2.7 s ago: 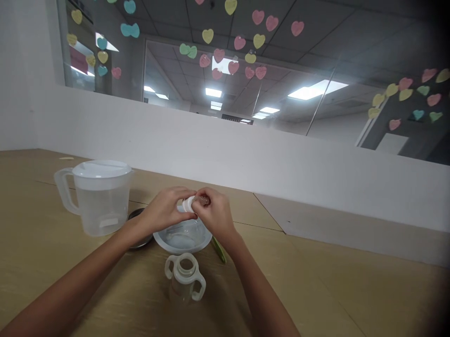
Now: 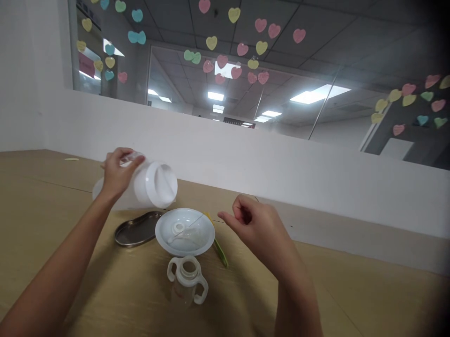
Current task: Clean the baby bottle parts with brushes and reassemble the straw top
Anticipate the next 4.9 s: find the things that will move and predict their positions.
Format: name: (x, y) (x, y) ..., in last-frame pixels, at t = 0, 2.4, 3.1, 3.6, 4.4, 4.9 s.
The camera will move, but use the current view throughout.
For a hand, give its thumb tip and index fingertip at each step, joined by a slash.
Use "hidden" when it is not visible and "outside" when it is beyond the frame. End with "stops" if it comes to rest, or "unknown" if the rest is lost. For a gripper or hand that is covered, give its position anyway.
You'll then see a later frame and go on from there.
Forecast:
clear plastic pitcher with white lid: (137, 186) (127, 194) (118, 198) (111, 201) stops
yellow sponge brush with green handle: (217, 245) (217, 245) (217, 245) (217, 245) (217, 245) (226, 239)
left hand: (140, 157)/(133, 155) (114, 157)/(113, 164) unknown
right hand: (224, 212)/(245, 223) (224, 211)/(242, 226) (222, 213)/(237, 227) (225, 211)/(236, 224) (219, 225)/(220, 226) (228, 255)/(222, 253)

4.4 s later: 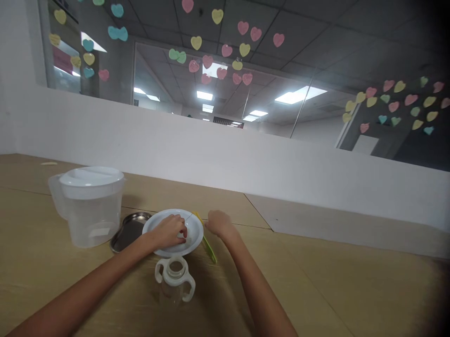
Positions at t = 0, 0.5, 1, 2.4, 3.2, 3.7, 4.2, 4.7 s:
yellow sponge brush with green handle: (207, 243) (212, 236) (201, 222) (195, 226) (198, 227) (198, 227) (190, 237) (198, 230)
straw with round disc and white weight: hidden hidden (171, 203) hidden (125, 230) stops
clear plastic bottle cap: hidden hidden (179, 227) (179, 227) (178, 227) (176, 223) (168, 215) (178, 208)
left hand: (183, 239)/(184, 238) (177, 229)/(180, 231) (179, 202)/(179, 202) (141, 216)/(142, 216) (177, 232)/(181, 225) (176, 227)/(181, 217) (180, 202)/(181, 203) (182, 205)/(185, 200)
right hand: (207, 223)/(208, 224) (217, 251)/(211, 250) (210, 244)/(206, 232) (210, 246)/(205, 238) (211, 246)/(206, 240) (211, 245)/(207, 241) (206, 254)/(201, 248) (213, 249)/(207, 243)

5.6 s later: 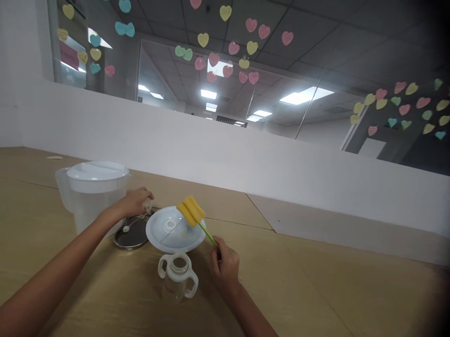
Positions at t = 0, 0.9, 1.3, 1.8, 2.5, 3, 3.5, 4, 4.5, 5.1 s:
yellow sponge brush with green handle: (202, 227) (204, 225) (207, 224) (202, 222) (203, 222) (201, 223) (184, 238) (182, 240) (193, 230) (192, 229)
white screw collar: (170, 225) (170, 225) (170, 225) (170, 225) (170, 225) (163, 227) (154, 216) (146, 223) (130, 226) (133, 233)
clear plastic bottle cap: (148, 205) (143, 219) stops
clear silicone nipple: (184, 233) (184, 232) (182, 211) (143, 214) (143, 216) hidden hidden hidden hidden hidden
left hand: (143, 209)/(152, 199) (181, 232)/(187, 229) (182, 206)/(181, 207) (146, 206)/(146, 207) (148, 217)/(153, 216) (164, 226)/(163, 229) (150, 218)/(155, 219) (141, 222)/(143, 207) (133, 227)/(136, 214) (136, 229)/(139, 226)
right hand: (215, 247)/(210, 241) (215, 246)/(210, 240) (215, 244)/(209, 241) (212, 244)/(207, 241) (214, 243)/(208, 239) (212, 243)/(206, 239) (201, 255)/(195, 248) (201, 257)/(195, 250) (206, 249)/(201, 243) (206, 250)/(200, 244)

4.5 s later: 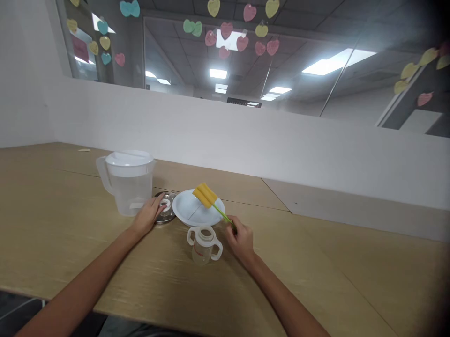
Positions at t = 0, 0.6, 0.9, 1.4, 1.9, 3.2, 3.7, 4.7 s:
yellow sponge brush with green handle: (217, 208) (216, 208) (216, 207) (221, 207) (227, 207) (215, 207) (239, 207) (228, 216)
clear baby bottle with white handles: (204, 245) (204, 245) (204, 245) (204, 245) (191, 213) (195, 192) (193, 189) (206, 235)
left hand: (165, 206)/(166, 195) (167, 208)/(168, 205) (168, 208)/(166, 200) (200, 245)/(206, 223) (195, 218)/(193, 199) (195, 193)/(205, 186) (194, 191)/(202, 184) (211, 247)/(209, 227)
right hand: (230, 224)/(225, 219) (230, 224)/(224, 220) (230, 225)/(224, 220) (233, 223)/(227, 219) (237, 224)/(230, 220) (231, 225)/(226, 221) (245, 217)/(239, 217) (235, 218)/(232, 217)

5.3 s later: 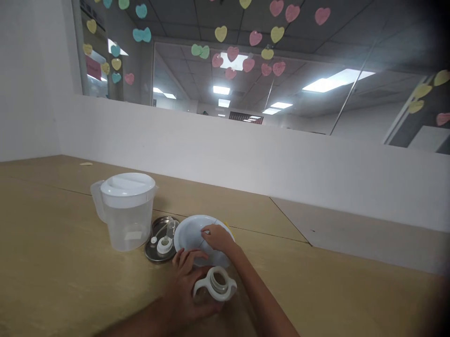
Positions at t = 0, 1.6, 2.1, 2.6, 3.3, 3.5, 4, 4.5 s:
clear baby bottle with white handles: (212, 288) (220, 303) stops
straw with round disc and white weight: (159, 233) (160, 238) (204, 211) (214, 216) (212, 217) (215, 217) (211, 220) (211, 219)
thin wire straw brush: (207, 233) (245, 219) (305, 236) hidden (305, 270) (304, 267) hidden (306, 266)
left hand: (220, 307)/(216, 270) (170, 218)/(171, 220) (200, 209)/(202, 209) (213, 215)/(217, 216) (215, 219)/(215, 220) (215, 218)/(215, 217) (215, 219)/(216, 224) (215, 219)/(217, 224)
right hand: (205, 233)/(201, 235) (235, 212)/(228, 207) (254, 209)/(250, 199) (250, 218)/(249, 213) (247, 220)/(246, 216) (248, 218)/(246, 214) (251, 214)/(253, 213) (250, 217)/(251, 215)

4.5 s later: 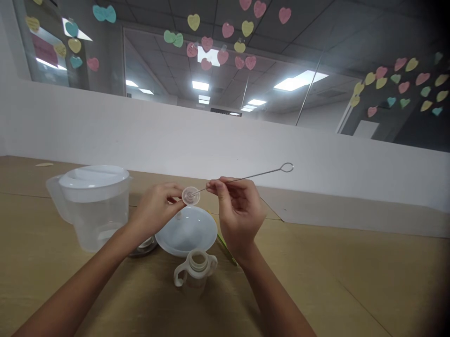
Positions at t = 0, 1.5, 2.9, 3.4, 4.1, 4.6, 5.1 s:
thin wire straw brush: (242, 179) (236, 172) (252, 181) (252, 176) stops
right hand: (220, 185)/(220, 183) (217, 185)/(218, 185) (223, 184)/(226, 187) stops

